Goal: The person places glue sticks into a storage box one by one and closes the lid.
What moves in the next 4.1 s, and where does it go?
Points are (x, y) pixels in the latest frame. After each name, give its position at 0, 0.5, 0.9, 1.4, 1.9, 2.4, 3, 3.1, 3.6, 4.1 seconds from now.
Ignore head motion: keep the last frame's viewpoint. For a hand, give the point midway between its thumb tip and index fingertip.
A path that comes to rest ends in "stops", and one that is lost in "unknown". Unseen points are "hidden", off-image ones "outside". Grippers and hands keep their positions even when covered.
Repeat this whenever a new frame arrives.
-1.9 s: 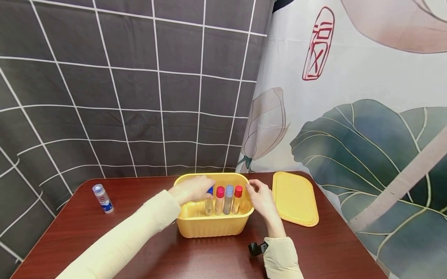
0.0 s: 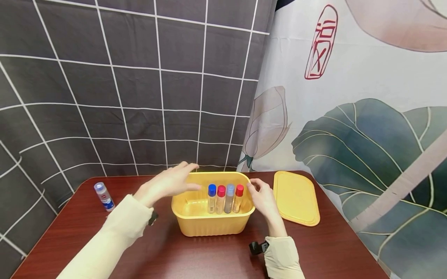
left hand: (202, 178) (161, 176) (137, 179) (112, 182) (111, 185) (109, 188) (107, 190) (106, 190) (103, 191) (102, 192)

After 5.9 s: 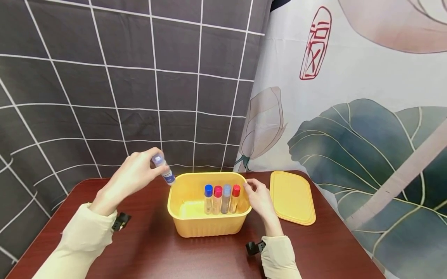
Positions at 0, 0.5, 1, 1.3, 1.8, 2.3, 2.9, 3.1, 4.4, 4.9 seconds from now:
glue stick with clear cap and blue label: (164, 170) (184, 178) (192, 189) (193, 192) (195, 198) stops
left hand: (167, 167) (189, 174) (198, 185) (200, 188) (203, 193) (203, 195) (205, 197) (205, 197) (194, 184) (183, 184)

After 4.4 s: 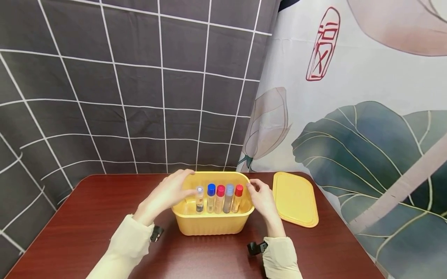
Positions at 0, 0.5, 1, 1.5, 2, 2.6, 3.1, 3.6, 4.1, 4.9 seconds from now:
left hand: (198, 183) (187, 183) (181, 186) (179, 191) stops
right hand: (250, 184) (250, 183) (250, 183) (250, 183) (258, 181) (303, 191) (316, 201) (314, 209) stops

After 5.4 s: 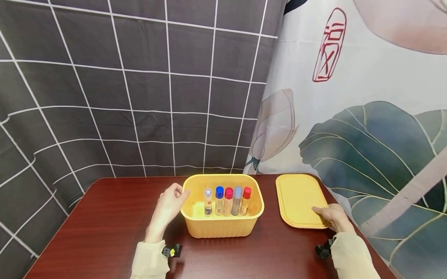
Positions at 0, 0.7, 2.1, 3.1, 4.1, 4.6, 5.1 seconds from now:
yellow plastic box lid: (302, 201) (298, 191) (256, 166) (227, 182) (222, 186) stops
left hand: (188, 194) (189, 194) (188, 195) (181, 180) (184, 180) (188, 179) (190, 181)
right hand: (322, 212) (315, 193) (274, 185) (245, 198) (246, 194) (272, 175) (266, 179)

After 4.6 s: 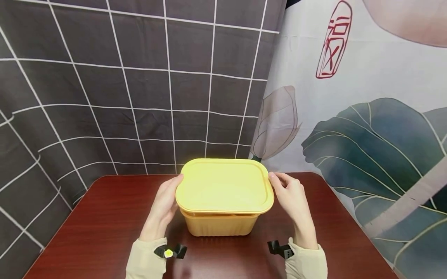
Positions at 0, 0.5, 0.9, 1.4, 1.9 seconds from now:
yellow plastic box lid: (224, 186) (224, 185) (224, 187) (222, 192) (222, 195)
right hand: (273, 175) (267, 178) (266, 179) (262, 182) (261, 185)

